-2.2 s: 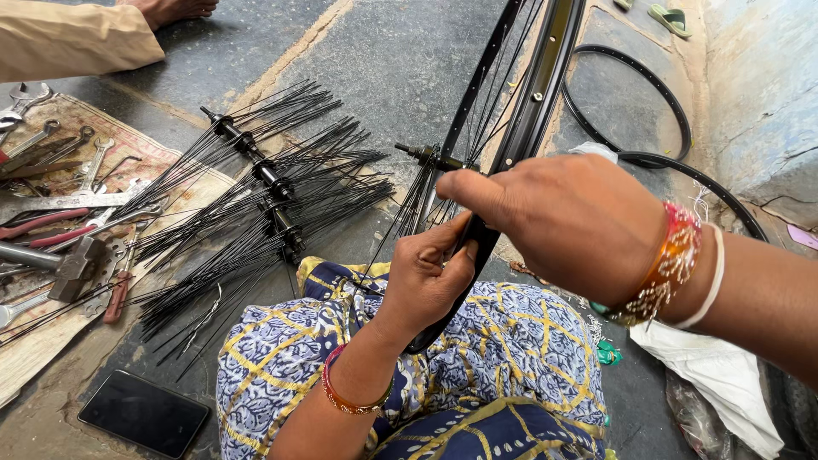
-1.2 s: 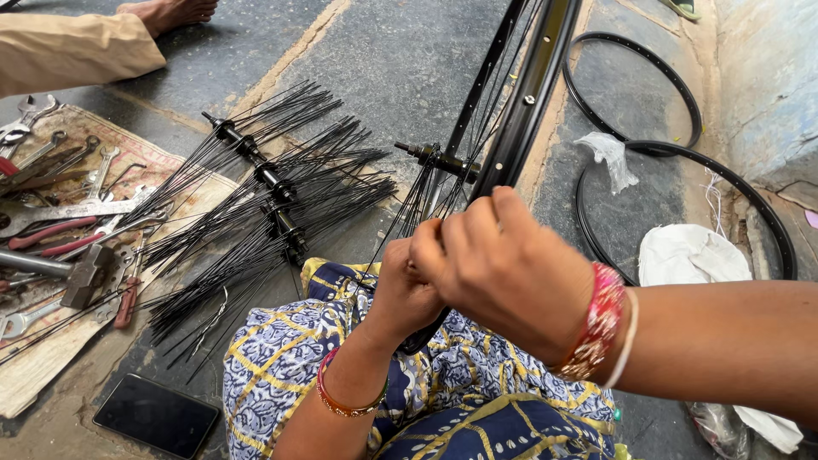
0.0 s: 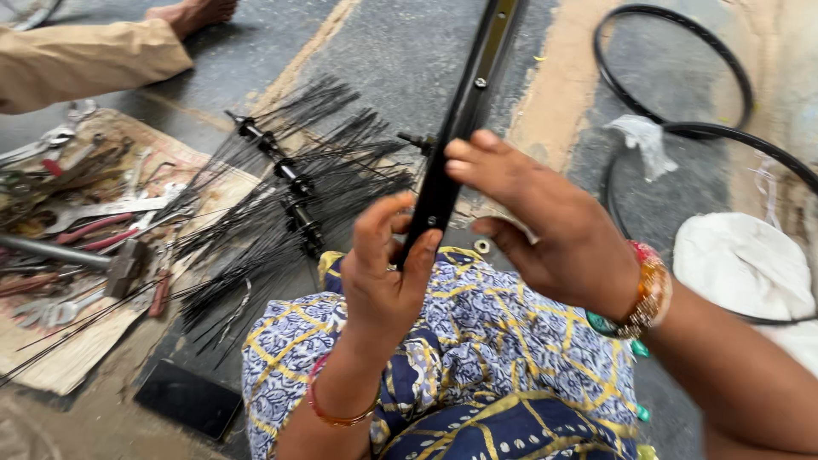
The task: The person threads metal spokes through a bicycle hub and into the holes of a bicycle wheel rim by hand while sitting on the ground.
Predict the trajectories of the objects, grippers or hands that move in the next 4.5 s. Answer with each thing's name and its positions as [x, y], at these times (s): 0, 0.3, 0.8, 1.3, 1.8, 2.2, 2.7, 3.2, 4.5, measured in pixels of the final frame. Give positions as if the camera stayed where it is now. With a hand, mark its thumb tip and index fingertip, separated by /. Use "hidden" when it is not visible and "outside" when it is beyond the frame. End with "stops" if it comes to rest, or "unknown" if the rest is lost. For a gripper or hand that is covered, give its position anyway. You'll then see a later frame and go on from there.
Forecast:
black bicycle wheel with hub and spokes: [454, 134] [456, 135] [459, 129] [452, 130] [456, 128] [456, 128] [468, 126] [482, 130] [484, 135]
left hand: [429, 233]/[403, 200] [428, 222]/[427, 208] [429, 216]/[424, 202] [415, 219]/[417, 199] [416, 224]/[426, 207] [425, 221]/[417, 206] [412, 225]/[413, 207] [413, 225]/[405, 214] [413, 224]/[411, 210]
right hand: [478, 224]/[459, 168] [450, 210]/[426, 185] [428, 210]/[431, 198] [426, 212]/[423, 202] [438, 218]/[418, 191] [424, 214]/[434, 205] [431, 224]/[412, 196] [413, 214]/[424, 199] [433, 222]/[409, 204]

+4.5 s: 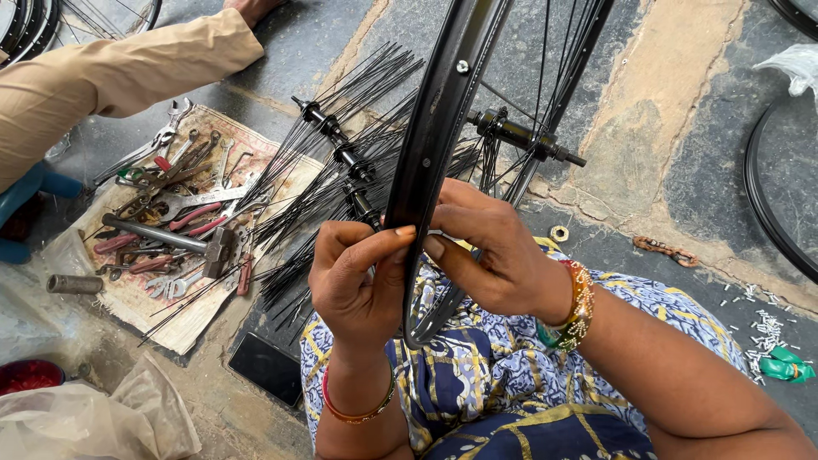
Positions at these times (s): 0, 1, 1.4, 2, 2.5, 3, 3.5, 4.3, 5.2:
black bicycle wheel with hub and spokes: [498, 130] [449, 125] [450, 125] [481, 118] [499, 108] [493, 111] [471, 144] [465, 140] [461, 147]
left hand: [410, 242]/[403, 229] [413, 237]/[436, 218] [419, 233]/[448, 215] [427, 262]/[425, 250] [381, 252]/[387, 216] [399, 256]/[414, 228] [445, 248]/[471, 220] [467, 259]/[465, 265] [460, 278]/[463, 222]
right hand: [428, 242]/[399, 223] [463, 112]/[461, 108] [466, 93]/[461, 89] [750, 287]/[756, 277] [680, 254]/[688, 255] [719, 261]/[725, 265] [548, 340]/[506, 335] [424, 278]/[386, 239] [390, 293]/[365, 245]

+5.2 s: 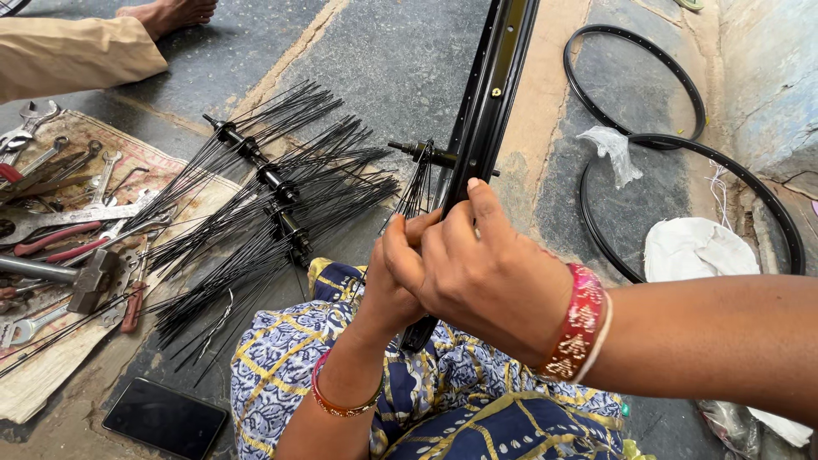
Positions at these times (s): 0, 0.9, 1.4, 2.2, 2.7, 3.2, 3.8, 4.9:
black bicycle wheel with hub and spokes: [470, 143] [442, 141] [457, 138] [461, 133] [467, 141] [465, 137] [462, 130] [460, 128]
small round metal spoke key: [463, 233] [463, 233] [463, 233] [463, 233] [463, 233] [463, 233] [463, 233] [440, 243]
left hand: [451, 257]/[446, 214] [415, 223]/[413, 213] [413, 228]/[404, 215] [417, 231]/[408, 219] [419, 236]/[419, 223] [418, 239]/[422, 224] [363, 245]/[353, 232] [388, 237]/[334, 223]
right hand: [425, 253]/[409, 211] [463, 199]/[446, 180] [415, 228]/[419, 214] [417, 225]/[422, 211] [421, 237]/[420, 224] [415, 232]/[397, 210] [438, 221]/[447, 206] [440, 244]/[443, 230]

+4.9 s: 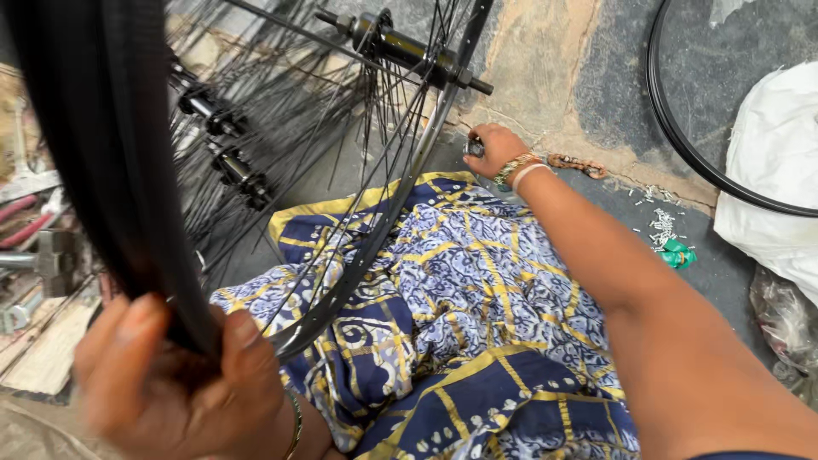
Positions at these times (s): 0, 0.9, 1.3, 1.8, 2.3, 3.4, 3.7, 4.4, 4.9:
black bicycle wheel with hub and spokes: [390, 51] [436, 108] [438, 115] [432, 120] [422, 115] [429, 122] [439, 132] [452, 139] [440, 126]
small round metal spoke key: [476, 147] [308, 289] [311, 287] [316, 283] [308, 301] [321, 285] [343, 277] [332, 288] [318, 288]
left hand: [245, 313]/[156, 302] [305, 321]/[254, 299] [311, 321]/[263, 298] [307, 333]/[255, 297] [300, 334]/[251, 300] [300, 343]/[257, 302] [313, 363]/[246, 342] [302, 377]/[223, 340] [296, 373]/[250, 311]
right hand: [467, 158]/[472, 137] [320, 298]/[261, 245] [318, 316]/[257, 295] [285, 298]/[237, 232] [320, 345]/[299, 283] [277, 275]/[285, 211] [292, 298]/[275, 260] [285, 281]/[255, 268] [316, 337]/[326, 299]

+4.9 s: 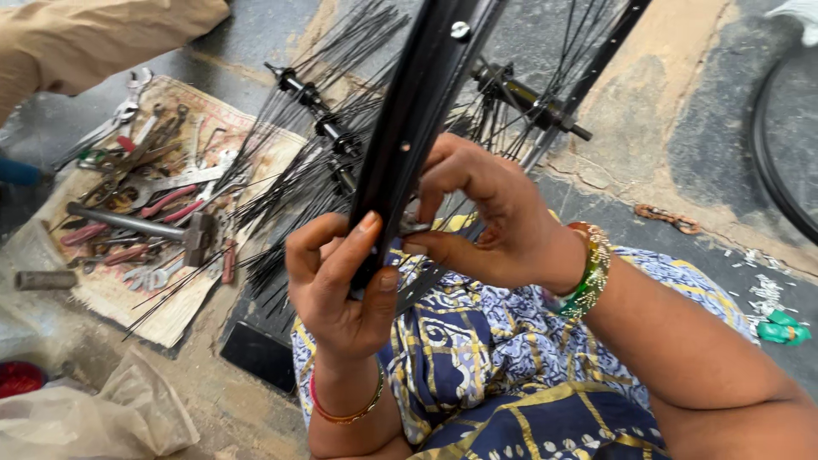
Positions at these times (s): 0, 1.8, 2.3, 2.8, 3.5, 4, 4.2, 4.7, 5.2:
black bicycle wheel with hub and spokes: [518, 96] hidden hidden [541, 65] [506, 77] [508, 79] [507, 82] [515, 78] [522, 75]
small round metal spoke key: [413, 217] hidden [545, 194] stops
left hand: [394, 270]/[369, 221] [590, 228]/[541, 113] [374, 246]/[365, 209] [385, 171]/[290, 97] [374, 73]/outside [417, 62]/outside [443, 37]/outside [438, 7]/outside [416, 1]/outside

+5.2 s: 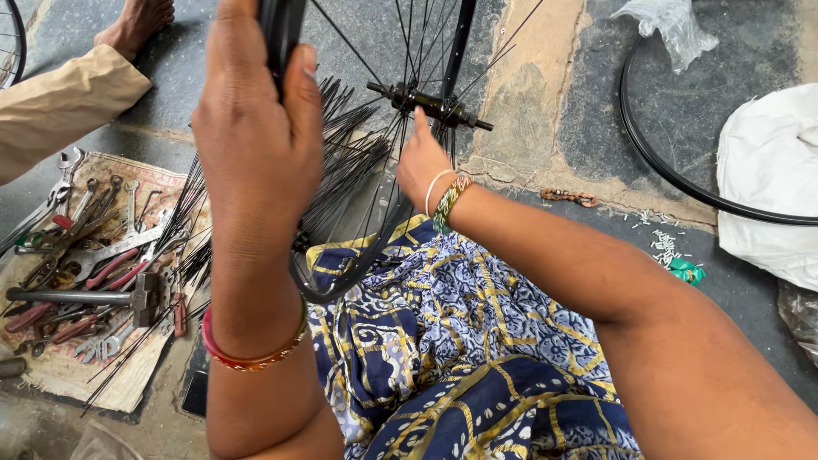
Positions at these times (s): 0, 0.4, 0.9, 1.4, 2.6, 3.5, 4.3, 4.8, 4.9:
black bicycle wheel with hub and spokes: [424, 105] [419, 106] [437, 107] [441, 104] [429, 109] [419, 120] [486, 79] [491, 86] [487, 95]
left hand: [295, 63]/outside [282, 76]/[303, 36] [332, 129]/[323, 99] [340, 109]/[319, 102] [348, 99]/[321, 89] [290, 74]/[306, 61] [410, 173]/[369, 96] [429, 178]/[377, 104] [407, 186]/[356, 118]
right hand: [413, 174]/[422, 167] [377, 144]/[359, 139] [356, 124]/[347, 102] [491, 111]/[449, 97] [375, 152]/[415, 82] [469, 67]/[443, 81] [481, 120]/[457, 136] [487, 112]/[464, 133] [493, 107]/[469, 129]

